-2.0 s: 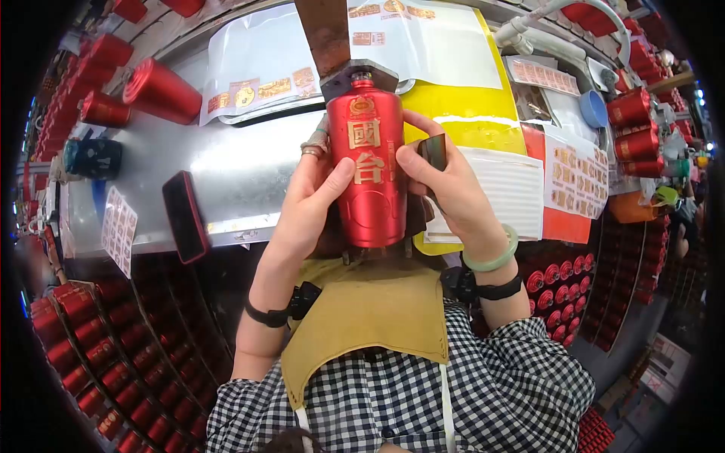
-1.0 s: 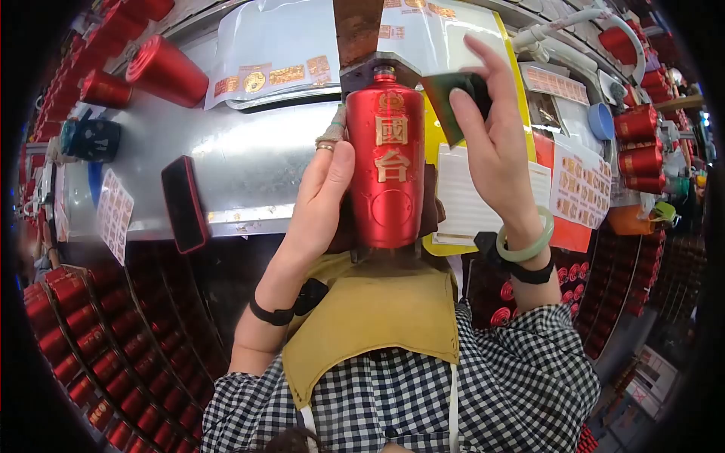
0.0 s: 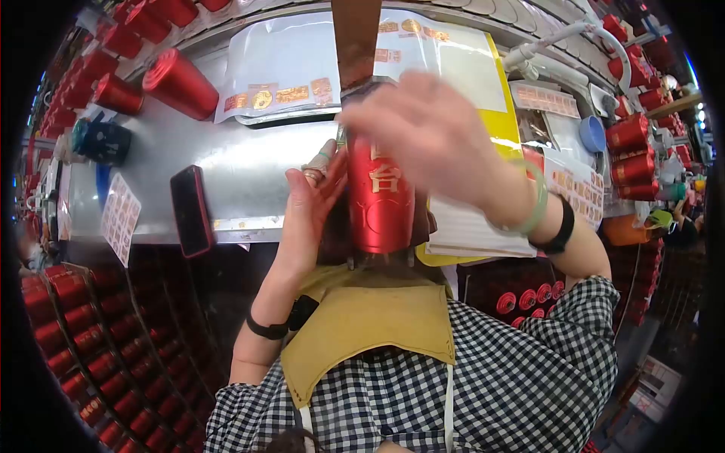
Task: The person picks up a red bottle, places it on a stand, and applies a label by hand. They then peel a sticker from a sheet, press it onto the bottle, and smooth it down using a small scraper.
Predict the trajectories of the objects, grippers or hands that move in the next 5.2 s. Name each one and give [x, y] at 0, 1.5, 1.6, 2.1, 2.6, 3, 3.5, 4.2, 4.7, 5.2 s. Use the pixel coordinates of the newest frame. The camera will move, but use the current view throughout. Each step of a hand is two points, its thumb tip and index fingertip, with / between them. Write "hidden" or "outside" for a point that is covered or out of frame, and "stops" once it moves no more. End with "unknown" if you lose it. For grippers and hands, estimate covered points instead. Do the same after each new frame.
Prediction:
small dark scraper: hidden [485, 242] [486, 242] [484, 245] [498, 254] [462, 267] [440, 252] [442, 248] [444, 248] [454, 245]
thin gold sticker strip: hidden [448, 245] [446, 243] [447, 243] [471, 246] [409, 257] [387, 247] [388, 245] [394, 245] [405, 245]
left hand: [283, 165]/[333, 144] [387, 247]/[366, 180] [376, 234]/[348, 174] [392, 245]/[345, 182] [391, 238]/[347, 183] [384, 238]/[353, 182] [373, 246]/[346, 188] [371, 241]/[347, 189] [376, 250]/[380, 240] [383, 241]/[387, 240]
right hand: [375, 139]/[368, 129] [463, 244]/[485, 245] [463, 243]/[481, 240] [467, 245]/[477, 239] [492, 247]/[491, 245] [422, 264]/[425, 257] [405, 250]/[410, 245] [408, 246]/[409, 243] [410, 245]/[411, 243] [424, 239]/[428, 242]

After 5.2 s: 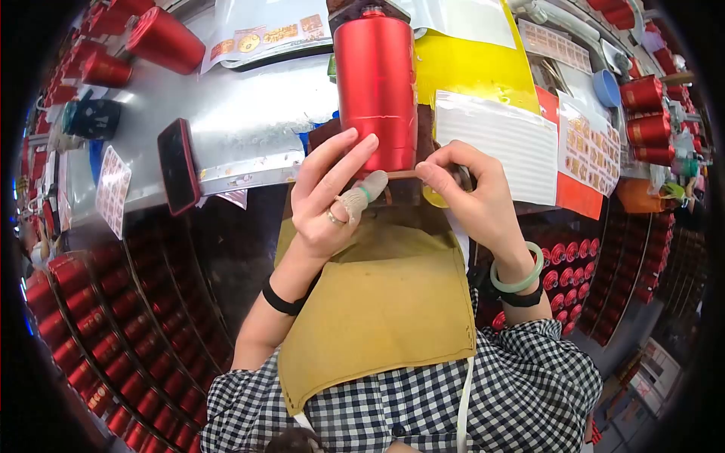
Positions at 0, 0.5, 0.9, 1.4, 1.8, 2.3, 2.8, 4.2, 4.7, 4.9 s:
left hand: [373, 170]/[376, 167] [369, 165]/[377, 152] [358, 171]/[348, 149] [354, 174]/[341, 149] [362, 169]/[347, 145] [373, 164]/[368, 152] [378, 171]/[384, 159] [358, 171]/[340, 144] [373, 166]/[359, 149] [376, 172]/[354, 149]
right hand: [423, 168]/[428, 173] [426, 170]/[429, 171] [424, 168]/[430, 174] [422, 170]/[428, 175] [422, 170]/[425, 170] [421, 171]/[423, 172] [422, 170]/[424, 170] [414, 168]/[420, 169] [430, 160]/[436, 158] [434, 162]/[440, 155]

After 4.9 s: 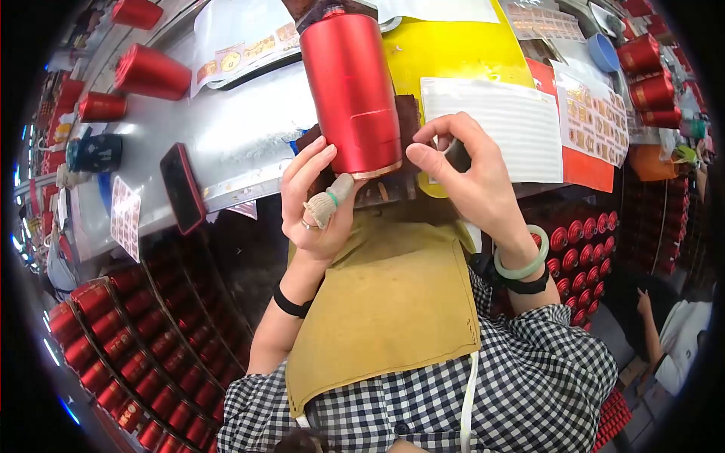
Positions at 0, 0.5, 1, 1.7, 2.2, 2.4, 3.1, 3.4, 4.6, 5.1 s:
small dark scraper: [457, 155] [428, 182] [427, 184] [420, 177] [420, 176] [422, 175] [430, 178] [423, 175] [447, 143] [407, 168]
left hand: [360, 173]/[330, 155] [375, 174]/[339, 151] [377, 175]/[352, 156] [357, 172]/[359, 165] [354, 171]/[364, 167] [358, 171]/[350, 156] [378, 172]/[354, 152] [369, 170]/[362, 163] [381, 174]/[394, 158] [361, 159]/[347, 121]
right hand: [416, 155]/[424, 146] [417, 166]/[411, 145] [409, 179]/[411, 162] [390, 170]/[403, 158] [393, 169]/[405, 157] [391, 169]/[405, 155] [407, 165]/[417, 161] [394, 168]/[406, 157] [452, 143]/[450, 112] [419, 203]/[403, 191]

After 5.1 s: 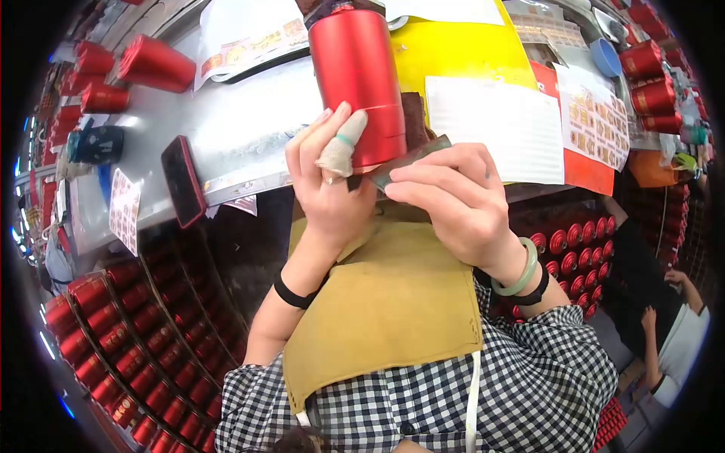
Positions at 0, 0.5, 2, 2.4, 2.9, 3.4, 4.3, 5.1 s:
red bottle with gold characters: [357, 88] [354, 90] [349, 88] [350, 91] [356, 89] [339, 95] [338, 95] [327, 94]
small dark scraper: [408, 164] [406, 163] [402, 163] [403, 162] [405, 149] [433, 100] [468, 40] hidden
thin gold sticker strip: [368, 169] [361, 171] [364, 171] [357, 171] [371, 170] [353, 176] [353, 176] [338, 177]
left hand: [362, 155]/[349, 116] [362, 162]/[333, 121] [370, 157]/[356, 120] [372, 157]/[336, 112] [363, 158]/[321, 114] [359, 168]/[310, 124] [346, 165]/[308, 114] [335, 167]/[296, 113]
right hand: [419, 200]/[403, 187] [420, 198]/[402, 186] [418, 190]/[402, 182] [419, 185]/[404, 180] [428, 148]/[413, 133] [361, 41]/[334, 35] [447, 39]/[458, 29] [370, 0]/outside

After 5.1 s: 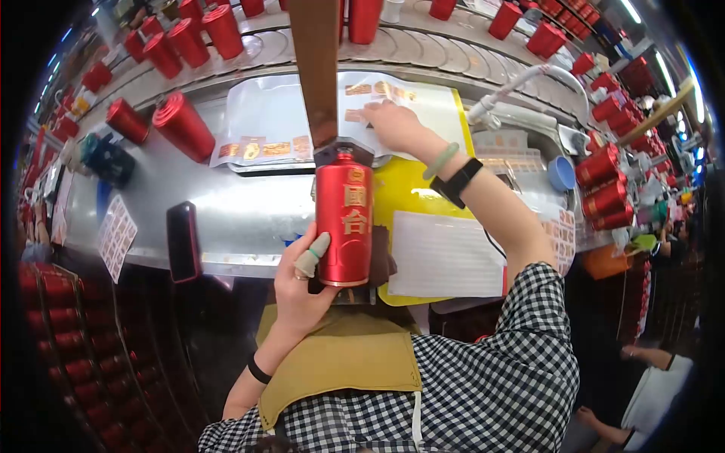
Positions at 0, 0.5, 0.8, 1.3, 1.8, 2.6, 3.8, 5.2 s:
small dark scraper: hidden hidden hidden hidden [532, 155] [538, 147] [417, 263] [424, 262]
label with gold medallion: [381, 89] [359, 92] [359, 95] [385, 84] [519, 151] [509, 138] [341, 276] [349, 278]
left hand: [340, 274]/[324, 234] [336, 273]/[326, 234] [336, 272]/[326, 234] [338, 276]/[327, 236] [337, 277]/[323, 237] [343, 279]/[316, 232] [331, 285]/[320, 247] [316, 269]/[308, 248]
right hand: [379, 132]/[359, 117] [356, 103]/[360, 94] [354, 109]/[359, 94] [373, 84]/[375, 82] [522, 135]/[518, 137] [512, 135]/[508, 128] [386, 268]/[384, 263] [392, 268]/[395, 265]

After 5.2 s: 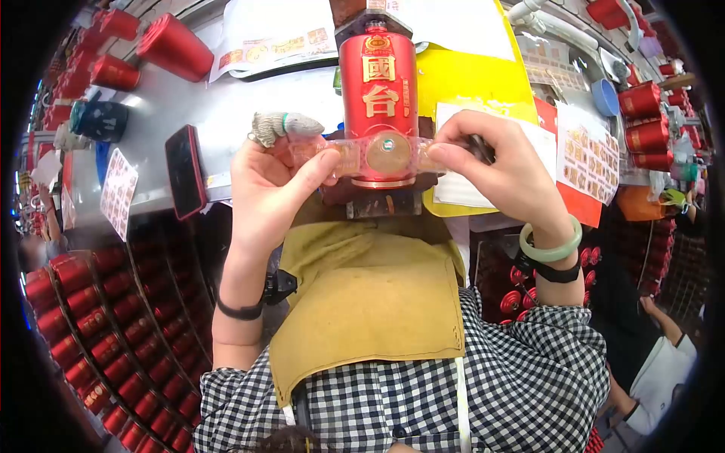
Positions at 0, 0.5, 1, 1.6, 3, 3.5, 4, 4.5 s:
small dark scraper: [478, 148] [464, 140] [458, 138] [457, 139] [455, 140] [456, 141] [456, 141] [450, 135]
left hand: [327, 158]/[314, 130] [330, 142]/[323, 132] [342, 144]/[338, 128] [343, 144]/[337, 127] [344, 143]/[338, 129] [342, 138]/[329, 128] [349, 140]/[337, 125] [338, 135]/[335, 113]
right hand: [435, 154]/[437, 155] [425, 143]/[430, 142] [421, 145]/[424, 142] [421, 144]/[423, 144] [420, 143]/[423, 142] [391, 188]/[416, 90] [412, 148]/[416, 92] [400, 131]/[412, 91]

